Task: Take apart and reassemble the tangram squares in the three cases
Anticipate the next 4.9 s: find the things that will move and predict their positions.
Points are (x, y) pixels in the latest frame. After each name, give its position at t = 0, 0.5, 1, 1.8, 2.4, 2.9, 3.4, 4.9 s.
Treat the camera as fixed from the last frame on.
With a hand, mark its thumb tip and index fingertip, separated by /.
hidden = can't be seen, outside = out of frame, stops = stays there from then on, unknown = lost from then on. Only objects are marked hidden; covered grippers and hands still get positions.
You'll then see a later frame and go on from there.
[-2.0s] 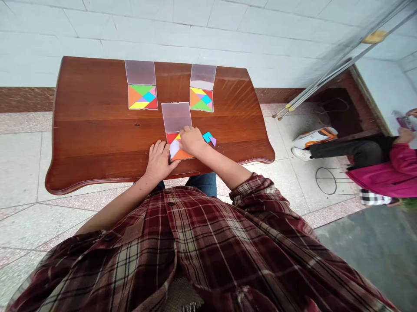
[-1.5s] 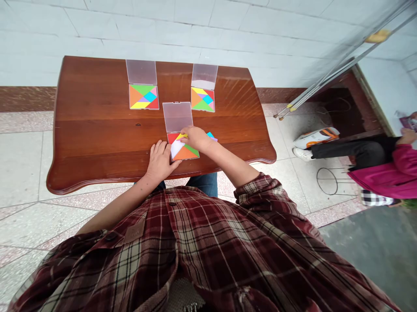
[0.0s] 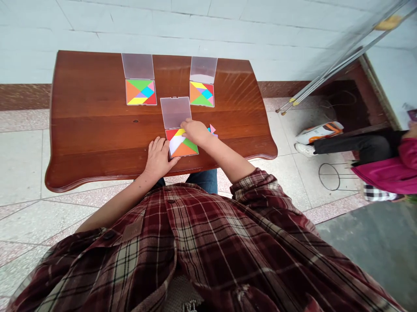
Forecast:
yellow parallelogram: (180, 133) (178, 128) (215, 127) (217, 130) stops
large orange triangle: (184, 151) (184, 151) (184, 151) (184, 151) (184, 151) (178, 151) (182, 153) (224, 131)
right hand: (184, 134)/(183, 129) (186, 127)/(183, 128) (220, 127)/(214, 126) (177, 135)/(173, 129) (186, 138)/(180, 137) (183, 150)/(172, 143) (176, 148)/(173, 145) (230, 130)/(228, 129)

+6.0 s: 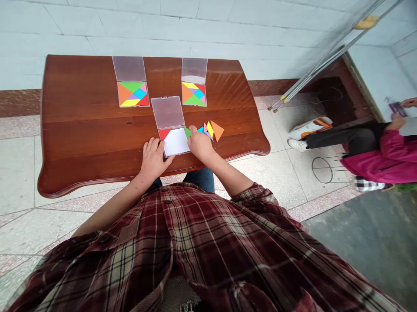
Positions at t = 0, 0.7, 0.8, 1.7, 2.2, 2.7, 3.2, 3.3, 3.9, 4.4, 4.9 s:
large green triangle: (188, 133) (218, 130) stops
right hand: (192, 138)/(190, 131) (223, 132)/(224, 128) (223, 132)/(223, 128) (188, 144)/(184, 145) (189, 143)/(187, 143) (189, 144)/(186, 143) (189, 143)/(186, 143) (188, 143)/(186, 143) (175, 135)/(173, 131) (170, 132)/(171, 125) (168, 131)/(169, 130)

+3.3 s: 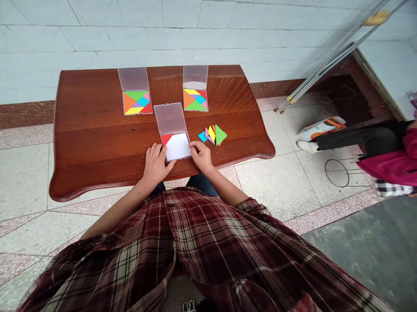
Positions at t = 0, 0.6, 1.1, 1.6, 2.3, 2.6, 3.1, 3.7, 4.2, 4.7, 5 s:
medium red triangle: (165, 139) (165, 139) (166, 139) (165, 139) (174, 140) (173, 150) (170, 156) stops
right hand: (190, 147)/(188, 147) (177, 139)/(176, 135) (173, 137)/(173, 130) (170, 136)/(171, 135) (177, 139)/(178, 139) (176, 147)/(173, 149) (174, 152)/(169, 152) (174, 152)/(169, 151) (175, 154)/(170, 154) (202, 137)/(201, 137) (226, 131)/(224, 129)

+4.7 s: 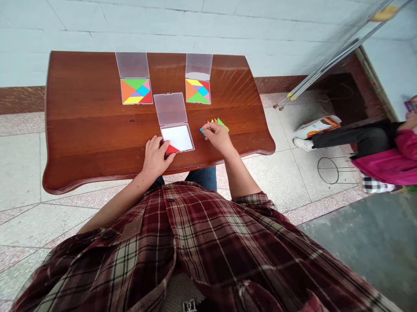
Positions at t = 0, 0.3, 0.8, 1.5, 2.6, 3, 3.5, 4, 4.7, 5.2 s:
large green triangle: (223, 125) (223, 125) (222, 127) (208, 123) (170, 130) (169, 129) (169, 129) (168, 129) (171, 144) (163, 137)
left hand: (173, 153)/(170, 144) (173, 153)/(170, 143) (173, 153)/(170, 143) (173, 153)/(170, 144) (173, 153)/(170, 144) (173, 153)/(169, 144) (173, 154)/(170, 143) (173, 154)/(169, 144) (167, 149)/(167, 138) (155, 144)/(160, 137)
right hand: (203, 131)/(202, 131) (227, 125)/(225, 123) (218, 132)/(224, 126) (207, 121)/(212, 122) (177, 131)/(174, 134) (176, 133)/(173, 133) (175, 134)/(173, 133) (175, 128)/(173, 130) (173, 146)/(170, 147) (220, 129)/(226, 122)

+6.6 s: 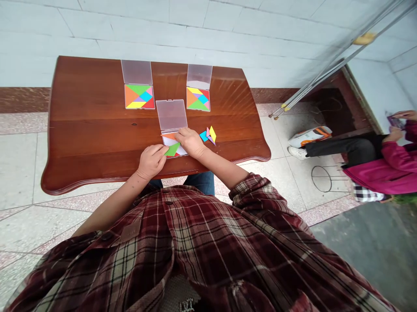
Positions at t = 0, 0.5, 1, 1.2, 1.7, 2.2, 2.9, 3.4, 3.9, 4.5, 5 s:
large green triangle: (173, 150) (172, 149) (172, 149) (172, 149) (178, 154) (183, 153) (186, 140) (186, 140) stops
left hand: (164, 154)/(169, 149) (163, 154)/(169, 148) (163, 153)/(168, 148) (162, 153)/(168, 147) (167, 155)/(172, 151) (167, 150)/(172, 142) (173, 160)/(171, 147) (172, 160)/(171, 147) stops
right hand: (178, 136)/(176, 140) (178, 139)/(176, 138) (183, 138)/(179, 131) (187, 132)/(183, 129) (179, 148)/(180, 146) (186, 157)/(192, 156) (188, 149)/(191, 147) (188, 149)/(189, 146) (189, 147)/(189, 145) (211, 136)/(211, 134) (211, 135)/(214, 133)

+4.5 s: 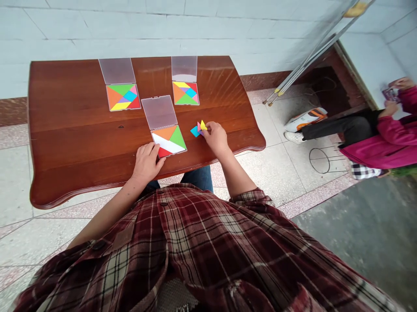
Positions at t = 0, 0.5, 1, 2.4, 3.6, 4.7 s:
yellow parallelogram: (203, 126) (203, 125) (169, 134) (158, 139) hidden (157, 141)
right hand: (203, 132)/(202, 129) (202, 130)/(205, 128) (171, 141)/(171, 137) (160, 144)/(163, 139) unknown

